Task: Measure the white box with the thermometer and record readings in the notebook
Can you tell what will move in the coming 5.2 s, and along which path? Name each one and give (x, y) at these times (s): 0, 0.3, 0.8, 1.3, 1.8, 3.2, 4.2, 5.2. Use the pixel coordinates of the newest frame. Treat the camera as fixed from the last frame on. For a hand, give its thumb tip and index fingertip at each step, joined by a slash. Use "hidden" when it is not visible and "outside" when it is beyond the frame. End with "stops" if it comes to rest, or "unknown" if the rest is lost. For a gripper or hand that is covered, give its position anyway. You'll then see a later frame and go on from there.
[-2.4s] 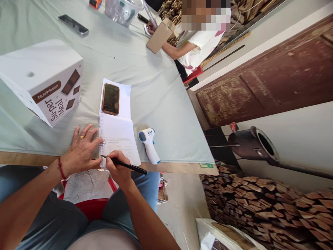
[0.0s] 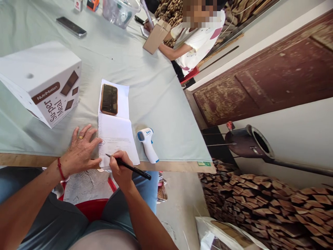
white Super Meal box: (45, 82) (45, 82) (42, 83) (47, 88) (85, 115) (19, 72) (34, 74) (34, 74)
white and blue infrared thermometer: (147, 144) (147, 144) (146, 140) (149, 139) (104, 155) (129, 147) (151, 143) (151, 143)
black pen: (129, 167) (126, 149) (114, 140) (114, 140) (114, 140) (114, 140) (122, 141) (125, 166)
left hand: (99, 157)/(101, 144) (98, 151)/(102, 142) (67, 113)/(3, 76) (57, 110)/(37, 99) (77, 124)/(72, 117) (67, 118)/(53, 96) (99, 161)/(101, 151) (100, 159)/(101, 152)
right hand: (114, 157)/(113, 160) (126, 142)/(121, 135) (141, 141)/(148, 132) (137, 143)/(137, 139) (99, 162)/(95, 160) (123, 149)/(119, 144) (123, 137)/(117, 129) (105, 160)/(104, 161)

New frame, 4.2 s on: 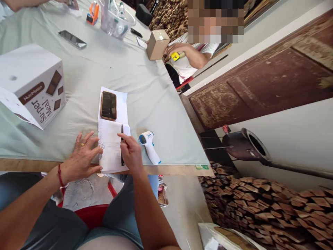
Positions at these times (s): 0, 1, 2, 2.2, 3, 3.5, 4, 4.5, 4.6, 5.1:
black pen: (122, 145) (125, 170) (125, 169) (123, 169) (131, 170) (126, 170) (126, 170) (128, 170) (128, 170) (130, 159)
left hand: (100, 165)/(101, 156) (101, 163)/(102, 156) (101, 163)/(101, 155) (101, 162)/(101, 155) (101, 163)/(102, 155) (101, 162)/(102, 155) (101, 162)/(102, 155) (101, 163)/(102, 155) (101, 162)/(102, 155) (88, 142)/(89, 135)
right hand: (123, 142)/(117, 134) (106, 164)/(105, 165) (108, 163)/(106, 166) (107, 163)/(105, 167) (112, 163)/(111, 165) (109, 163)/(107, 166) (109, 163)/(107, 166) (110, 163)/(109, 165) (110, 162)/(109, 165) (128, 148)/(123, 141)

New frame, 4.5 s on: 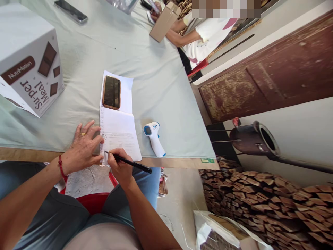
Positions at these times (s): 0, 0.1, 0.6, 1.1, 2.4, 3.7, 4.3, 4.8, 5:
white Super Meal box: (30, 62) (30, 62) (30, 62) hidden (71, 96) (42, 99) (51, 112) stops
white and blue infrared thermometer: (154, 138) (154, 138) (154, 138) (150, 133) (95, 138) (152, 126) (154, 136) stops
black pen: (129, 162) (129, 162) (131, 150) (117, 123) (117, 123) (117, 123) (108, 131) (121, 153) (121, 151)
left hand: (101, 154)/(102, 146) (101, 154)/(102, 146) (87, 132)/(87, 124) unknown
right hand: (111, 154)/(109, 156) (111, 154)/(109, 157) (129, 139)/(125, 132) (144, 136)/(155, 129) (88, 139)/(88, 145) (156, 136)/(158, 129) (121, 128)/(115, 126) (105, 150)/(103, 148) (104, 153)/(103, 152)

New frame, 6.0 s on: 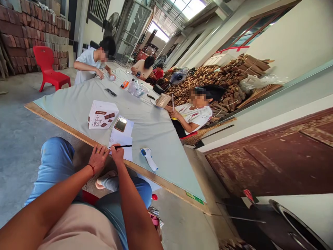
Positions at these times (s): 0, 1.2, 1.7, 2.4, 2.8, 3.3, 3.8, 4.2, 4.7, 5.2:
white and blue infrared thermometer: (149, 158) (149, 158) (149, 158) (149, 158) (149, 158) (149, 158) (150, 146) (123, 134) (113, 132) (118, 131)
black pen: (122, 147) (124, 147) (123, 146) (123, 146) (124, 146) (133, 138) (139, 138) stops
left hand: (104, 157)/(110, 150) (104, 156)/(110, 150) (104, 156)/(110, 150) (104, 156)/(109, 150) (104, 157)/(110, 150) (105, 152)/(108, 140) unknown
right hand: (113, 147)/(111, 148) (114, 146)/(113, 147) (114, 146)/(113, 147) (115, 146)/(113, 147) (115, 146)/(113, 147) (135, 143)/(133, 143) (149, 150)/(153, 149) (120, 134)/(118, 135) (104, 131)/(103, 136) (104, 130)/(103, 135)

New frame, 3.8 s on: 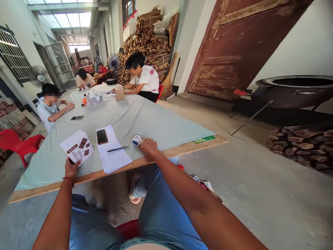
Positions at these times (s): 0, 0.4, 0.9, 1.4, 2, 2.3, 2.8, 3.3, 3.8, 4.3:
white Super Meal box: (81, 153) (82, 151) (82, 153) (83, 153) (75, 151) stops
white and blue infrared thermometer: (139, 142) (106, 158) (93, 167) (94, 166) (108, 160) (126, 150) (142, 149) stops
black pen: (118, 149) (118, 149) (118, 149) (118, 149) (118, 149) (118, 149) (118, 149) (117, 145) (116, 168) (119, 169)
right hand: (140, 146)/(143, 142) (105, 159)/(105, 160) (89, 170)/(92, 174) (89, 169)/(92, 173) (105, 165)/(106, 161) (123, 154)/(125, 151) (133, 147)/(132, 143) (119, 152)/(119, 151) (114, 168)/(112, 164) (116, 172)/(113, 164)

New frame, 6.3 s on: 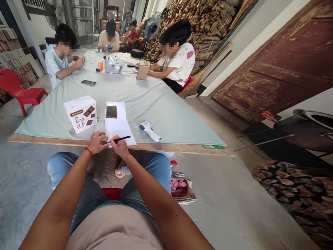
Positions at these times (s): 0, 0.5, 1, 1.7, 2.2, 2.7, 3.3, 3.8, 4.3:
white and blue infrared thermometer: (150, 131) (150, 131) (150, 131) (150, 131) (150, 131) (150, 131) (150, 131) (150, 131) (146, 125)
black pen: (120, 140) (120, 139) (120, 139) (121, 139) (120, 139) (122, 139) (121, 138) (120, 131) (121, 127)
right hand: (111, 141)/(111, 143) (112, 141)/(111, 142) (112, 141)/(111, 142) (113, 140)/(113, 142) (113, 141)/(113, 142) (114, 140)/(114, 141) (113, 140)/(114, 142) (128, 129)/(125, 126) (142, 128)/(146, 126)

